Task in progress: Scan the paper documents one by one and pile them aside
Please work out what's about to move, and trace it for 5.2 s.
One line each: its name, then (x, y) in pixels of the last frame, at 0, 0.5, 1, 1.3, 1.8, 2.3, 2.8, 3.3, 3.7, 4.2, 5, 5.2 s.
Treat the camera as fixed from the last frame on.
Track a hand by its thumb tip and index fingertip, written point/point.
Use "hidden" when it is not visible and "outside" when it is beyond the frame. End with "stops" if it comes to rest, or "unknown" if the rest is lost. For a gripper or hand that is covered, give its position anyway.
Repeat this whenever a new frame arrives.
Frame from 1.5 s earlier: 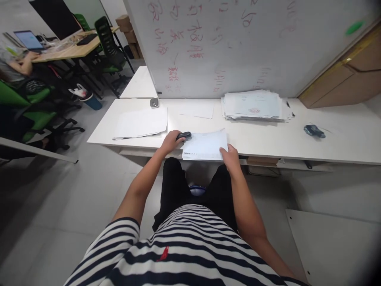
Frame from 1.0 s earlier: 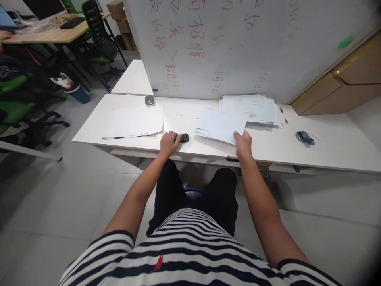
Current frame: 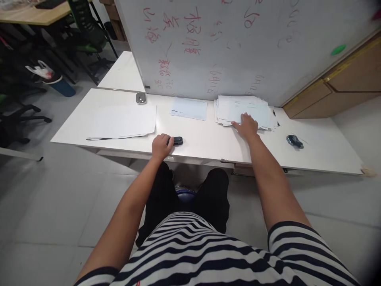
pale blue papers with red stamp: (246, 110) (250, 110) (248, 110) (249, 109) (252, 110) (251, 106) (195, 161) (199, 165) (228, 172) (212, 144) (202, 167) (209, 171)
left hand: (172, 138)/(171, 141) (172, 138)/(171, 141) (172, 138)/(171, 141) (172, 138)/(171, 141) (172, 138)/(171, 141) (172, 138)/(170, 140) (188, 163)/(191, 150) (196, 167)/(198, 163) (196, 169)/(205, 165) (186, 149)/(187, 142) (180, 157)/(177, 153) (177, 146)/(175, 139)
right hand: (233, 122)/(240, 115) (238, 120)/(240, 116) (234, 120)/(238, 118) (233, 118)/(245, 111) (235, 116)/(248, 110) (245, 112)/(246, 113) (202, 167)/(200, 155) (199, 176)/(209, 163) (238, 164)/(271, 147) (228, 153)/(239, 141) (219, 173)/(218, 166) (222, 177)/(221, 172)

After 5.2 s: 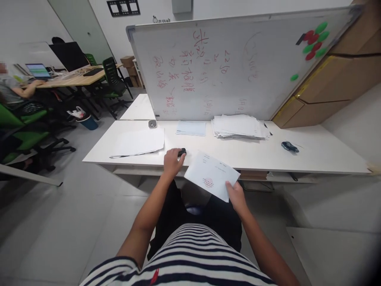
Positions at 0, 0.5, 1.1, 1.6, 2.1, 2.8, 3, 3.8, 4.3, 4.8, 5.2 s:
pale blue papers with red stamp: (212, 175) (208, 174) (197, 170) (198, 170) (202, 168) (211, 138) (195, 123) (189, 125) stops
left hand: (183, 155)/(181, 150) (184, 153)/(184, 151) (185, 147)/(185, 151) (192, 148)/(187, 144) (182, 151)/(182, 152) (182, 147)/(179, 152) stops
right hand: (225, 182)/(225, 177) (222, 179)/(222, 175) (209, 169)/(209, 166) (205, 178)/(204, 178) (216, 175)/(216, 180) (224, 148)/(225, 151) (207, 131)/(207, 133) (224, 132)/(231, 127) (234, 131)/(233, 130) (227, 131)/(230, 125) (221, 133)/(232, 122)

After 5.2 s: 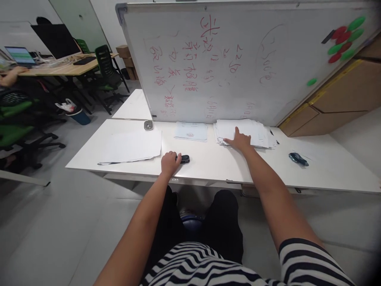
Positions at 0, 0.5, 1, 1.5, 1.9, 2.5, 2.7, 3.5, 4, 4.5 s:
stamped forms with printed tables: hidden (243, 132) (242, 132) (229, 143) (217, 170) (220, 167) (252, 173) (301, 223) (236, 195) (207, 157)
printed sheet with white back: hidden hidden hidden hidden hidden (194, 162) (202, 156) (238, 133) stops
left hand: (179, 155)/(176, 160) (179, 155)/(177, 160) (179, 155)/(176, 160) (181, 156)/(179, 153) (190, 172)/(192, 176) (189, 172)/(185, 175) (187, 157)/(184, 159) (262, 163)/(260, 163) (223, 183)/(216, 189) (199, 164)/(194, 159)
right hand: (224, 140)/(237, 128) (222, 140)/(229, 137) (230, 138)/(232, 134) (246, 144)/(240, 140) (235, 166)/(227, 159) (236, 167)/(232, 161) (270, 181)/(268, 171) (317, 241)/(309, 229) (248, 204)/(246, 195) (212, 167)/(227, 156)

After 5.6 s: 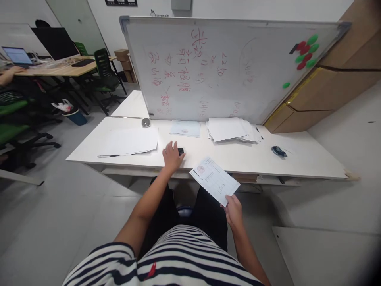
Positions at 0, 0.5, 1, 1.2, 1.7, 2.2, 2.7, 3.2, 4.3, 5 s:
stamped forms with printed tables: (215, 180) (206, 174) (201, 170) (201, 171) (191, 176) (194, 180) (190, 174) (192, 175) (190, 176) (196, 172)
left hand: (186, 154)/(179, 146) (177, 152)/(178, 147) (177, 153)/(179, 148) (177, 153)/(179, 148) (182, 157)/(182, 155) (182, 154)/(183, 156) (182, 154)/(183, 156) (187, 146)/(184, 147) (185, 149)/(181, 147) (187, 149)/(183, 147)
right hand: (225, 194)/(224, 190) (220, 186)/(219, 181) (215, 179)/(214, 174) (216, 180)/(215, 175) (207, 180)/(204, 175) (210, 186)/(208, 181) (205, 181)/(202, 176) (208, 178)/(205, 174) (203, 187)/(201, 185) (208, 180)/(205, 180)

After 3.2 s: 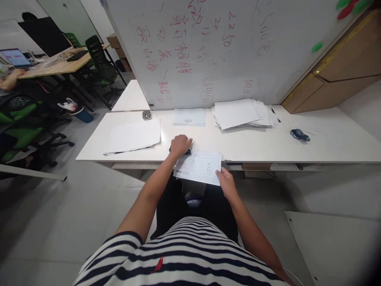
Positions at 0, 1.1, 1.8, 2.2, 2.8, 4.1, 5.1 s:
left hand: (190, 137)/(188, 137) (189, 140)/(185, 138) (191, 140)/(186, 138) (190, 138)/(186, 137) (187, 138)/(183, 146) (183, 137)/(181, 148) (185, 141)/(183, 142)
right hand: (215, 170)/(212, 166) (210, 180)/(208, 177) (216, 173)/(212, 172) (215, 177)/(210, 175) stops

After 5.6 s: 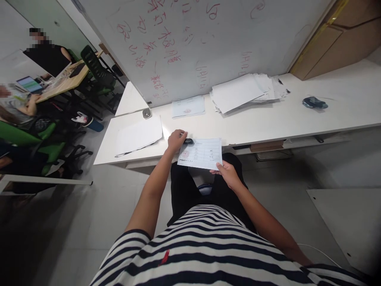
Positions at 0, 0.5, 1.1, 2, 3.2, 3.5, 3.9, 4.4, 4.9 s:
stamped forms with printed tables: (200, 153) (201, 154) (233, 144) (187, 107) stops
printed sheet with white back: (237, 92) (237, 92) (237, 92) (237, 92) (239, 91) (238, 92) (216, 104) (255, 111) (240, 125)
left hand: (186, 132)/(186, 134) (188, 133)/(185, 133) (175, 130)/(181, 135) (177, 132)/(180, 139) (177, 132)/(180, 139) (177, 132)/(180, 139) (177, 132)/(180, 139) (176, 128)/(179, 130) (238, 100)/(236, 95)
right hand: (216, 162)/(212, 162) (216, 162)/(213, 160) (254, 155)/(251, 151) unknown

